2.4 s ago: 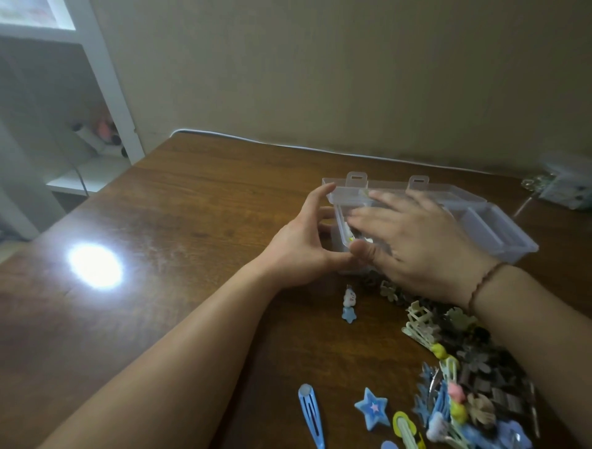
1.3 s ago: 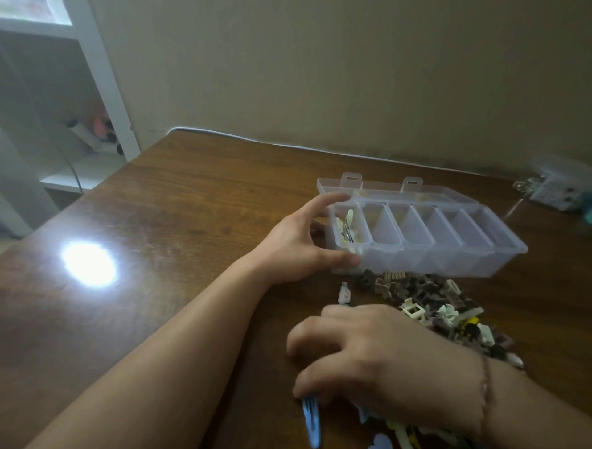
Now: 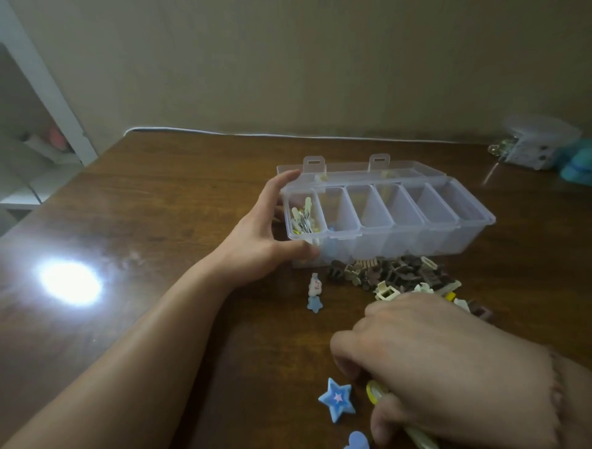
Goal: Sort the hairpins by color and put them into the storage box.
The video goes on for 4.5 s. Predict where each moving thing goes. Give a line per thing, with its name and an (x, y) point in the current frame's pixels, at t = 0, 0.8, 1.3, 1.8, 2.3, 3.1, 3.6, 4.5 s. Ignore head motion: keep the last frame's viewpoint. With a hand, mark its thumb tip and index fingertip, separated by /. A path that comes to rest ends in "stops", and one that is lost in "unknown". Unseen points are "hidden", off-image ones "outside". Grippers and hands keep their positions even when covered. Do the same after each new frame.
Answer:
pale green clip with flat yellow decoration: (390, 407) (331, 230) hidden hidden hidden hidden hidden hidden
pink bunny and blue star clip: (314, 293) (314, 293) (320, 303) (344, 212) (332, 228) hidden hidden hidden
right hand: (345, 412)/(333, 372) (334, 225)/(347, 230) (334, 307)/(299, 298) (340, 212)/(337, 207) (362, 324)/(333, 300) (359, 229)/(356, 223) (337, 257)/(330, 203) (334, 243)/(332, 178)

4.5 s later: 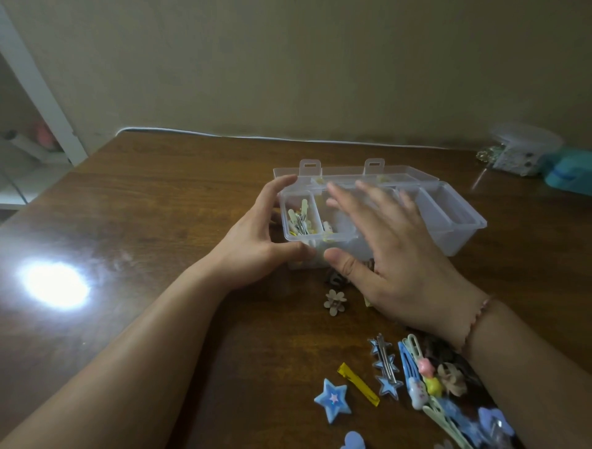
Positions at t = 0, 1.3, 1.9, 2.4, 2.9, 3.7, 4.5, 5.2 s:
pale green clip with yellow bead: (327, 229) (341, 215) (327, 225) (327, 225) (327, 225) (327, 225) hidden hidden
metal clip with three blue stars: (385, 367) (385, 367) (384, 368) (362, 244) hidden hidden hidden hidden
plain yellow alligator clip: (359, 384) (359, 384) (359, 384) (359, 384) (359, 384) (359, 199) (329, 225) hidden
right hand: (330, 244)/(328, 180) (342, 200)/(348, 187) (372, 386)/(341, 327) (373, 225)/(377, 221) (358, 248)/(349, 237) (347, 196)/(357, 176) (390, 343)/(380, 328) (353, 222)/(346, 218)

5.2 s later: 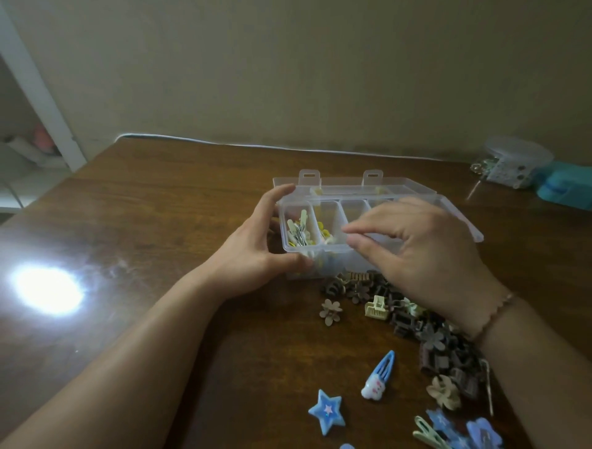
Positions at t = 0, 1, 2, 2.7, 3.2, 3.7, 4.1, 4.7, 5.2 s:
blue snap clip with white bunny: (378, 376) (330, 234) (346, 247) (346, 247) hidden hidden hidden hidden hidden
long pale green clip: (431, 435) (431, 435) outside (411, 247) (340, 241) stops
clip with two blue stars: (448, 429) (448, 429) (448, 429) (448, 429) (448, 429) (500, 394) (477, 345) (448, 284) (428, 242)
periwinkle flower clip: (484, 433) (484, 433) (484, 433) (484, 433) (484, 433) (484, 433) (484, 433) (537, 395) (379, 252)
left hand: (314, 261)/(301, 182) (314, 260)/(299, 184) (316, 274)/(309, 191) (319, 274)/(310, 189) (320, 276)/(311, 193) stops
right hand: (349, 233)/(342, 228) (335, 222)/(341, 227) outside/(432, 434) (448, 268)/(443, 274) (433, 307)/(416, 292) (495, 388)/(465, 365) (562, 407)/(525, 386) (533, 393)/(515, 386) (381, 239)/(384, 243)

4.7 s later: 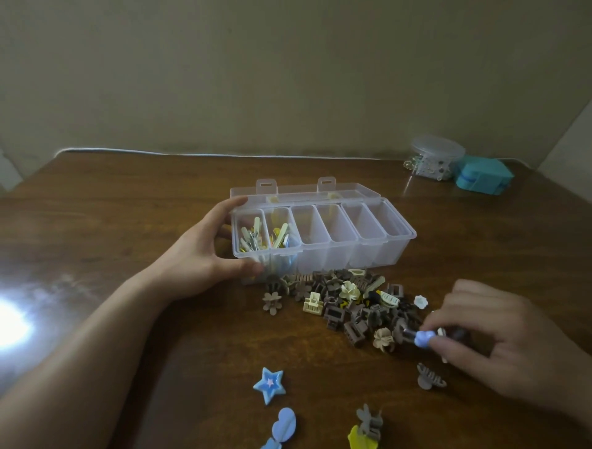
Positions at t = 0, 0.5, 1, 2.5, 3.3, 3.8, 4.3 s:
clip with two blue stars: (360, 261) (345, 228) hidden hidden hidden hidden hidden
periwinkle flower clip: (426, 339) (309, 241) (307, 236) hidden hidden hidden hidden
blue star clip with pink center: (269, 384) (269, 384) (269, 384) (269, 384) (310, 258) hidden hidden
wide yellow decorative clip: (363, 439) (363, 439) (363, 439) (363, 439) (363, 439) (363, 439) (309, 399)
gray flower claw clip: (369, 421) (369, 421) (369, 421) (369, 421) (369, 421) (369, 421) (326, 376)
right hand: (425, 339)/(418, 338) (310, 230)/(317, 234) (310, 227)/(305, 227) (302, 268)/(299, 256) (312, 263)/(300, 251) unknown

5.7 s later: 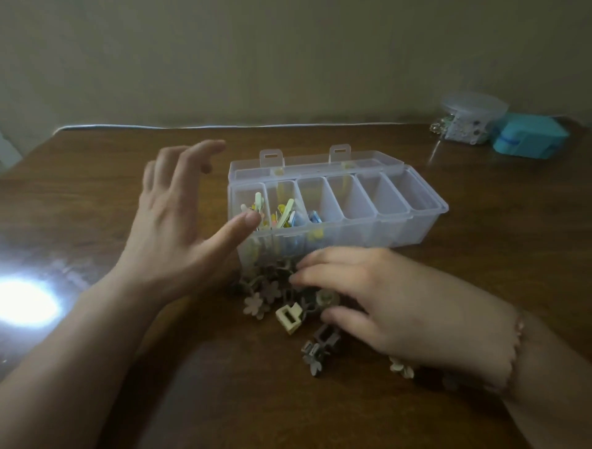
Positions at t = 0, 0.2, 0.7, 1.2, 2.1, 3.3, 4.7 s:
short pale green alligator clip: (392, 271) (392, 271) (369, 273) (353, 258) (319, 216) stops
long pale blue alligator clip: (480, 337) (480, 337) (480, 337) (480, 337) (480, 337) (402, 202) hidden
yellow open star clip: hidden (369, 299) (369, 299) (369, 299) (369, 299) (369, 299) (347, 278)
left hand: (257, 209)/(224, 147) (288, 248)/(265, 168) (288, 261)/(272, 172) (252, 204)/(246, 165) (268, 219)/(255, 166) (266, 215)/(258, 168) (264, 216)/(260, 169)
right hand: (311, 306)/(273, 267) (414, 242)/(383, 240) (353, 282)/(338, 261) (367, 253)/(355, 258) (512, 275)/(472, 231) (340, 218)/(340, 222) (353, 275)/(355, 274)

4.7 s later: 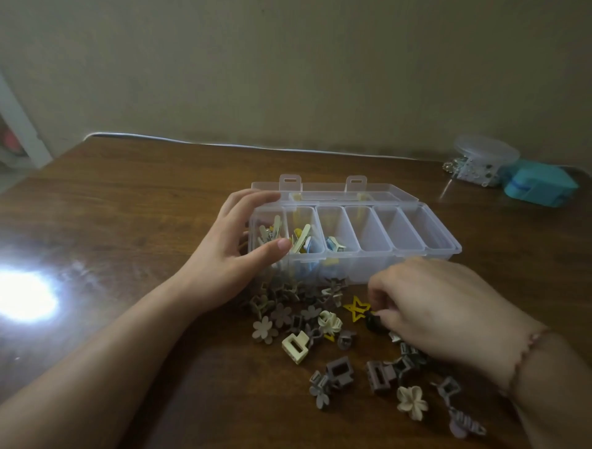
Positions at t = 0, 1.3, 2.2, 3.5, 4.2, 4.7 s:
yellow open star clip: (359, 308) hidden (332, 245) stops
tiny yellow clip: (329, 337) (329, 337) (329, 337) (348, 222) hidden hidden
cream square claw clip: (296, 346) (296, 346) (296, 346) (296, 346) (291, 354) (325, 274)
right hand: (365, 306)/(366, 306) (328, 251)/(317, 254) (332, 331)/(337, 335) (355, 216)/(344, 220) (306, 384)/(288, 350) (338, 272)/(333, 279)

